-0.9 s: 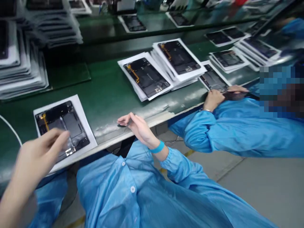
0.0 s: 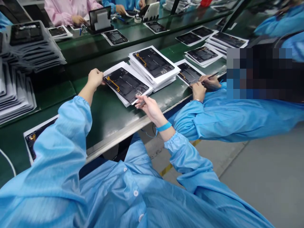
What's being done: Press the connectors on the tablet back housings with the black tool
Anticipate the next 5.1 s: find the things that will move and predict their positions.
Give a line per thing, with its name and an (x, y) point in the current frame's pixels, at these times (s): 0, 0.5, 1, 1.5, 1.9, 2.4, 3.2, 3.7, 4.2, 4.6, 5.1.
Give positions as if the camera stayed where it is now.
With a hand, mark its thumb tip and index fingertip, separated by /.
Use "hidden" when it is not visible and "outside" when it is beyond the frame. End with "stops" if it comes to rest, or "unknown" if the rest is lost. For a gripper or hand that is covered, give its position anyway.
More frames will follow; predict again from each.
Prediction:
black pointed tool: (141, 104) (145, 109) (110, 148) (123, 128) (118, 119) (108, 121) (121, 118) (120, 119) (114, 121) (111, 122) (111, 122)
black tablet back housing on white sheet: (126, 85) (126, 92) (97, 120) (93, 123) stops
left hand: (104, 75)/(102, 75) (106, 88)/(105, 89) unknown
right hand: (140, 92)/(136, 97) (143, 95)/(139, 103) (110, 138)/(99, 144) (120, 122)/(118, 133) (114, 114)/(116, 122) (102, 120)/(107, 126) (119, 114)/(118, 120) (118, 114)/(119, 121) (109, 118)/(113, 125) (103, 123)/(110, 127) (104, 122)/(111, 127)

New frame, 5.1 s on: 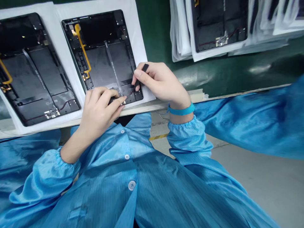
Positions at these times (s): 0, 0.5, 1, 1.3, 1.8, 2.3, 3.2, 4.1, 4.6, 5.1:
black pointed tool: (140, 76) (149, 80) (149, 84) (146, 84) (141, 89) (140, 91) (138, 93) (143, 83) (150, 81) (150, 81)
left hand: (121, 105)/(124, 99) (122, 103)/(125, 99) (120, 103)/(125, 99) (121, 105)/(126, 99) (118, 106)/(127, 100) (120, 106)/(123, 102) (119, 106)/(119, 102) (123, 103)/(126, 99) (124, 104)/(127, 95) (124, 101)/(129, 91)
right hand: (131, 71)/(133, 85) (147, 73)/(140, 86) (148, 78)/(142, 88) (146, 77)/(139, 87) (141, 82)/(134, 92) (138, 85)/(131, 95) (135, 89)/(131, 96) (138, 76)/(135, 87) (149, 74)/(141, 84) (150, 72)/(141, 85)

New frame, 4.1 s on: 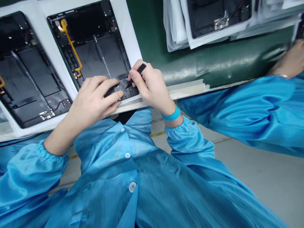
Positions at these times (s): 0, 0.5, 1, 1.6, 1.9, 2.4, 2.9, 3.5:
black pointed tool: (135, 76) (144, 73) (143, 73) (155, 75) (137, 131) (120, 131) (74, 142) (106, 145)
black tablet back housing on white sheet: (93, 54) (92, 55) (93, 57) (94, 63) (102, 65) (104, 82) (35, 93) outside
left hand: (118, 100)/(121, 95) (119, 100)/(121, 91) (119, 97)/(123, 87) (101, 71)/(107, 47) (63, 23)/outside (67, 40)/(59, 39) outside outside
right hand: (129, 68)/(128, 81) (140, 65)/(135, 78) (141, 63)/(135, 79) (159, 60)/(145, 80) (143, 114)/(136, 129) (123, 122)/(112, 119) (61, 137)/(60, 128) (96, 140)/(94, 150)

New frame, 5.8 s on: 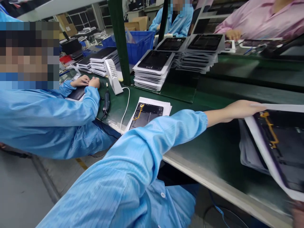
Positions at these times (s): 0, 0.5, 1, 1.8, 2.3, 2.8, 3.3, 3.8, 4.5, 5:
black pointed tool: hidden (189, 187) (194, 194) (239, 173) (225, 172) (235, 178) (229, 181) (221, 178) (219, 177) (216, 174)
black tablet back housing on white sheet: hidden (199, 154) (202, 149) (206, 143) (206, 142) (209, 143) (206, 141) stops

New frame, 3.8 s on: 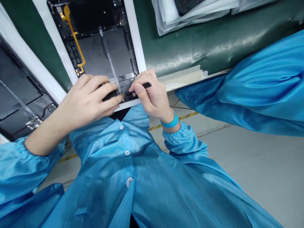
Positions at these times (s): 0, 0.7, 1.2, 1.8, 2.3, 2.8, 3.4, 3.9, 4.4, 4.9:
black pointed tool: (139, 89) (137, 89) (135, 87) (144, 76) (149, 73) (152, 74) (153, 75) (145, 80) stops
black tablet back housing on white sheet: (94, 46) (95, 45) (94, 45) (96, 48) (97, 48) (97, 48) (98, 48) (98, 51) (98, 51) (96, 48)
left hand: (117, 105)/(122, 99) (118, 106)/(117, 99) (117, 103)/(121, 98) (116, 102)/(124, 97) (119, 100)/(127, 91) (125, 100)/(125, 91) (121, 101)/(125, 84) unknown
right hand: (136, 88)/(129, 94) (134, 88)/(129, 94) (130, 87)/(126, 92) (140, 73)/(134, 84) (145, 70)/(136, 81) (149, 70)/(138, 82) (151, 70)/(139, 81) (143, 76)/(134, 87) (141, 78)/(133, 88) (141, 79)/(133, 87)

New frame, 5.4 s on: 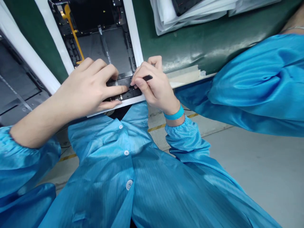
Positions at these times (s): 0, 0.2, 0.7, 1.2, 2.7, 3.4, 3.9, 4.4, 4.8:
black pointed tool: (142, 80) (141, 78) (141, 77) (152, 81) (46, 148) (78, 104) stops
black tablet back housing on white sheet: (95, 46) (94, 46) (95, 47) (95, 47) outside outside outside outside outside
left hand: (121, 99)/(122, 89) (120, 99)/(123, 86) (120, 98)/(123, 83) (118, 93)/(118, 72) outside (53, 105)/(53, 106) (47, 105)/(49, 103) (50, 101)/(51, 99) (50, 89)/(56, 83)
right hand: (135, 80)/(131, 87) (136, 77)/(130, 86) (136, 76)/(132, 88) (147, 77)/(138, 88) (31, 145)/(31, 146) (72, 107)/(62, 106) stops

